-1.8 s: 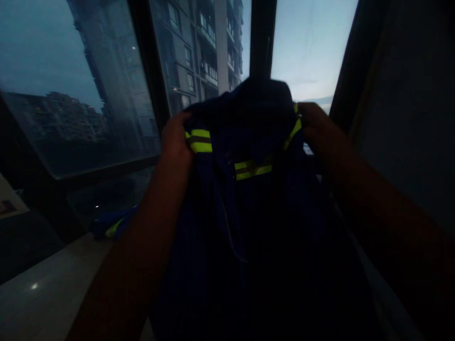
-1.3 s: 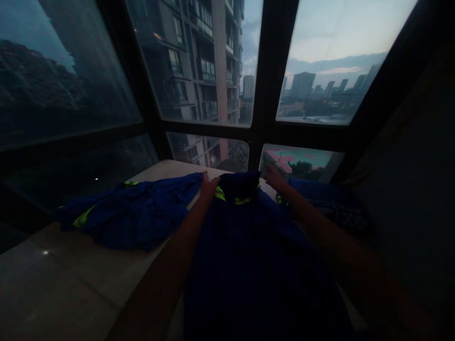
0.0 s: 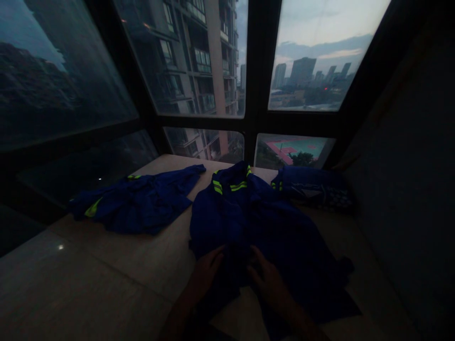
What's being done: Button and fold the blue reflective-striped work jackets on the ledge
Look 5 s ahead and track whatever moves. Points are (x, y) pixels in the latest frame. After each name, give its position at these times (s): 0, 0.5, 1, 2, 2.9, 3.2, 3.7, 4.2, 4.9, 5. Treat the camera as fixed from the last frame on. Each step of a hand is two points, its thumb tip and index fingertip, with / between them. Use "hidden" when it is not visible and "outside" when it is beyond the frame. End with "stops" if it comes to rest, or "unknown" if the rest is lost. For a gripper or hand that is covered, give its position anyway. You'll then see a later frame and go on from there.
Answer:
blue work jacket with reflective stripes: (252, 237) (253, 241) (257, 235) (246, 246) (246, 238) (247, 239) (249, 243) (248, 241) stops
left hand: (220, 251)/(224, 246) (201, 255)/(198, 243) (222, 248)/(218, 236) (174, 298)/(182, 281) (214, 277)/(220, 268) (214, 276)/(219, 267) (216, 271)/(220, 262) (232, 308)/(237, 285) (227, 298)/(234, 286) (220, 288)/(223, 271)
right hand: (251, 268)/(250, 248) (221, 308)/(228, 279) (245, 232)/(240, 232) (222, 299)/(215, 297) (291, 240)/(282, 243) (272, 257)/(267, 256) outside/(245, 323) (271, 293)/(270, 295) (280, 291)/(278, 287) (281, 291)/(279, 288)

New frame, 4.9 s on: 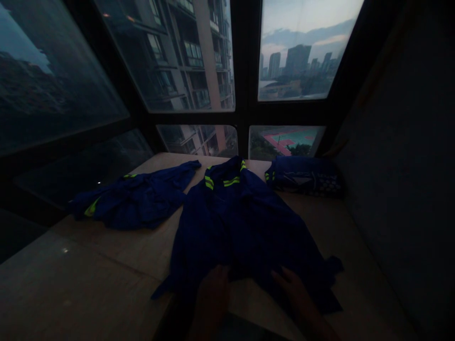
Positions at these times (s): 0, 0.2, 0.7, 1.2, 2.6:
left hand: (223, 281)/(230, 271) (216, 273)/(219, 258) (206, 272)/(209, 256) (176, 256)/(177, 254) (192, 244)/(192, 241)
right hand: (271, 271)/(271, 268) (272, 271)/(273, 269) (270, 271)/(271, 269) (271, 272)/(271, 266) (280, 267)/(278, 268)

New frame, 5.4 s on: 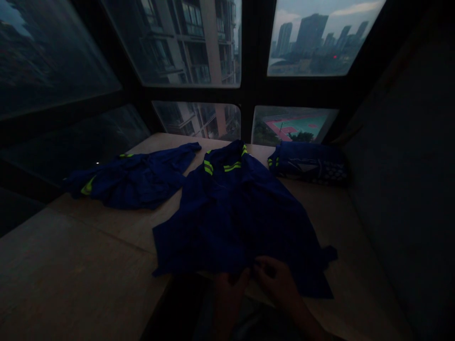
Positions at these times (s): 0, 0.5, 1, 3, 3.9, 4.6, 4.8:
left hand: (249, 268)/(244, 271) (250, 267)/(244, 281) (250, 265)/(249, 275) (247, 261)/(246, 266) unknown
right hand: (255, 267)/(251, 264) (256, 268)/(251, 263) (254, 270)/(248, 262) (253, 268)/(250, 269) (253, 272)/(254, 280) (246, 240)/(246, 238) (252, 237)/(250, 238)

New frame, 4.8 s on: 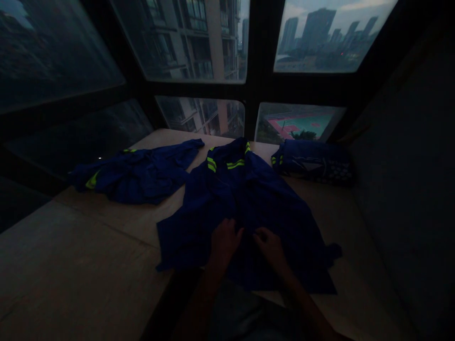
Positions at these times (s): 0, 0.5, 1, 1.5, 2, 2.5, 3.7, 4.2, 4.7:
left hand: (240, 228)/(236, 227) (240, 213)/(233, 210) (237, 196)/(235, 193) (243, 223)/(244, 223) (244, 230)/(244, 230) (242, 230)/(243, 230) (242, 222)/(242, 224) (239, 227)/(240, 235) (243, 238)/(246, 240)
right hand: (254, 234)/(252, 235) (260, 235)/(257, 234) (260, 234)/(257, 234) (262, 236)/(259, 229) (265, 233)/(259, 229) (254, 251)/(245, 240) (260, 251)/(257, 241) (248, 226)/(239, 215) (261, 214)/(255, 212)

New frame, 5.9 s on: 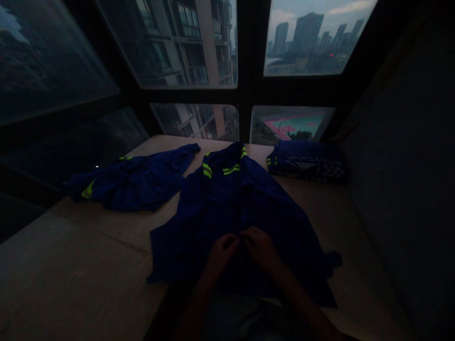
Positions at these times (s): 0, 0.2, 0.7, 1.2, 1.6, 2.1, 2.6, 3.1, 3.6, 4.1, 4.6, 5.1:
blue work jacket with reflective stripes: (240, 223) (242, 224) (241, 225) (241, 225) (240, 224) (240, 224) (240, 224) (240, 224) (241, 227) (242, 232) stops
left hand: (240, 241)/(240, 241) (243, 247)/(241, 242) (242, 243)/(243, 240) (242, 245)/(242, 241) (241, 244)/(242, 240) (240, 239)/(239, 243) (239, 239)/(239, 242) (239, 239)/(239, 241) (239, 254)/(242, 246) (235, 219)/(231, 212) (241, 217)/(240, 214) (233, 216)/(235, 217)
right hand: (246, 239)/(239, 238) (247, 238)/(239, 237) (248, 239)/(240, 236) (245, 237)/(239, 237) (248, 240)/(242, 239) (247, 244)/(242, 244) (246, 244)/(241, 245) (246, 242)/(242, 246) (247, 246)/(245, 251) (239, 216)/(240, 214) (245, 219)/(244, 215) (239, 215)/(237, 213)

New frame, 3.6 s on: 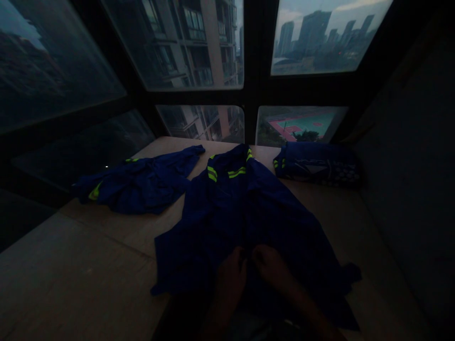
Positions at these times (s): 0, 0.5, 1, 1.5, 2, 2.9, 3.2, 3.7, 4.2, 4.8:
left hand: (245, 262)/(248, 254) (240, 225)/(237, 217) (246, 222)/(246, 219) (239, 222)/(241, 222) (242, 227)/(243, 225) (245, 224)/(244, 223) stops
right hand: (254, 254)/(252, 260) (245, 222)/(246, 219) (251, 225)/(250, 220) (244, 221)/(243, 218) (248, 225)/(245, 222) (248, 226)/(243, 222) (249, 227)/(245, 223) (250, 230)/(244, 225) stops

